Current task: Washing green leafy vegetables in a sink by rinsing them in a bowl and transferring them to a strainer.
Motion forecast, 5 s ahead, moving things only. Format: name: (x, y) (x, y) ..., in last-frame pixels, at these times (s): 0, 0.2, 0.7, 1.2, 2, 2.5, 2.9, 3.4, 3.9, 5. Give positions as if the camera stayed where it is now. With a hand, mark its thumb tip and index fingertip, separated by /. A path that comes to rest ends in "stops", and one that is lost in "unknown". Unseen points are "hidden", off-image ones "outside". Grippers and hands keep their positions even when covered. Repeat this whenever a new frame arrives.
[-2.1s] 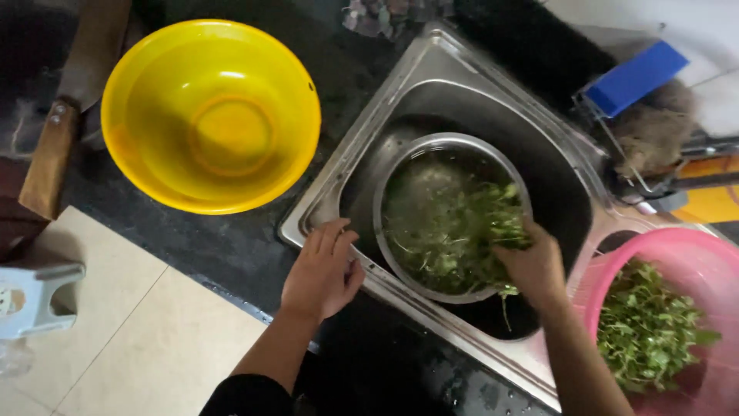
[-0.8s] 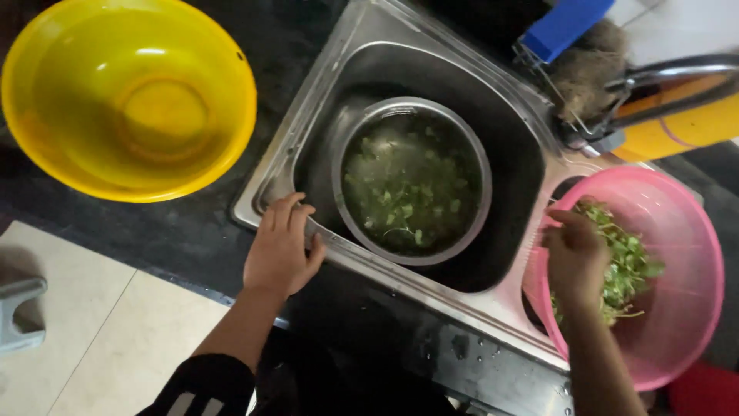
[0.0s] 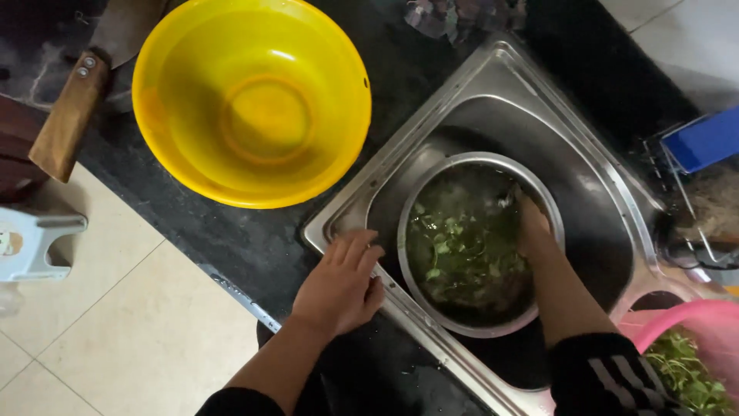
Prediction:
bunch of leafy greens: (464, 248) (464, 248) (453, 260) (471, 250) (445, 281) outside hidden hidden hidden hidden
small clump of green leaves: hidden hidden hidden hidden hidden (445, 194) (445, 194) (445, 194) (445, 194) (438, 239)
right hand: (517, 186)/(533, 209) (479, 171)/(493, 184) (437, 224)/(432, 225) (500, 222)/(499, 213) (447, 269)/(450, 278) outside outside (721, 389)/(707, 357) (449, 265)/(460, 262) (419, 213)/(421, 211)

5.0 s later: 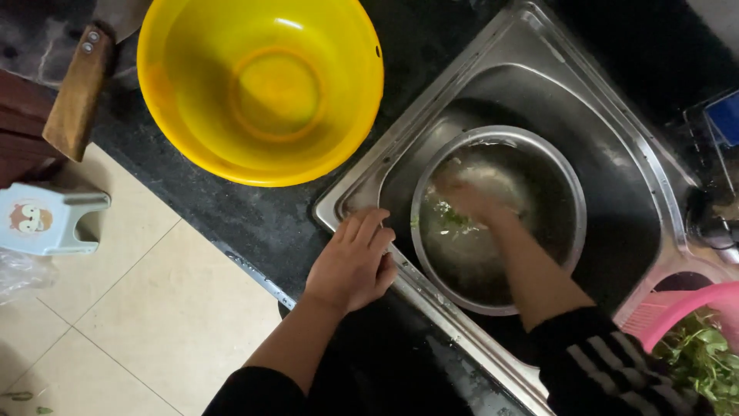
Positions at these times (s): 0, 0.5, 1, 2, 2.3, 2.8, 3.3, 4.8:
small clump of green leaves: (454, 215) (521, 226) (679, 367) hidden hidden hidden hidden hidden
right hand: (435, 188)/(436, 187) (523, 215)/(516, 214) (659, 369)/(702, 352) (437, 256)/(439, 258) (443, 248)/(441, 247) (518, 160)/(514, 169) (515, 172)/(506, 169) (511, 204)/(509, 199)

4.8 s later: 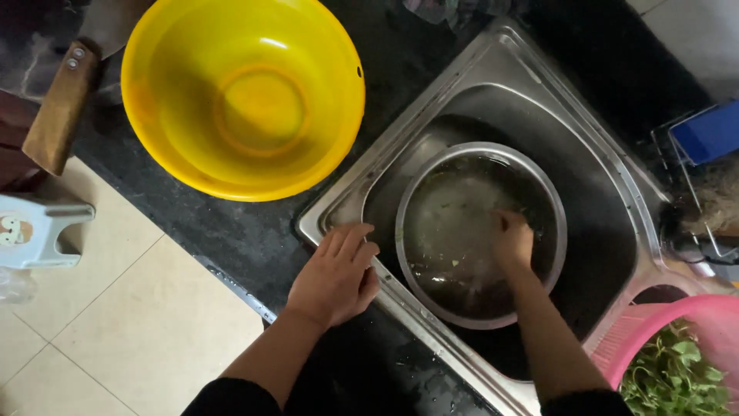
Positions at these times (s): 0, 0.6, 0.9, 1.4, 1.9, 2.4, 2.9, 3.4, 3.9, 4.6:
round steel bowl: (480, 235) (480, 235) (480, 235) (480, 235) (480, 235) (460, 222) (490, 236) (505, 244) (518, 242) (579, 244)
left hand: (374, 270)/(376, 249) (374, 268)/(375, 251) (373, 266)/(375, 250) (372, 267)/(375, 248) (401, 255)/(412, 240) (396, 205)/(387, 200) (442, 218)/(435, 206) (473, 208)/(483, 206) (497, 209)/(506, 218) (495, 251)/(493, 273)
right hand: (496, 215)/(494, 211) (469, 198)/(474, 200) (452, 194)/(452, 193) (645, 329)/(632, 332) outside outside outside outside outside outside

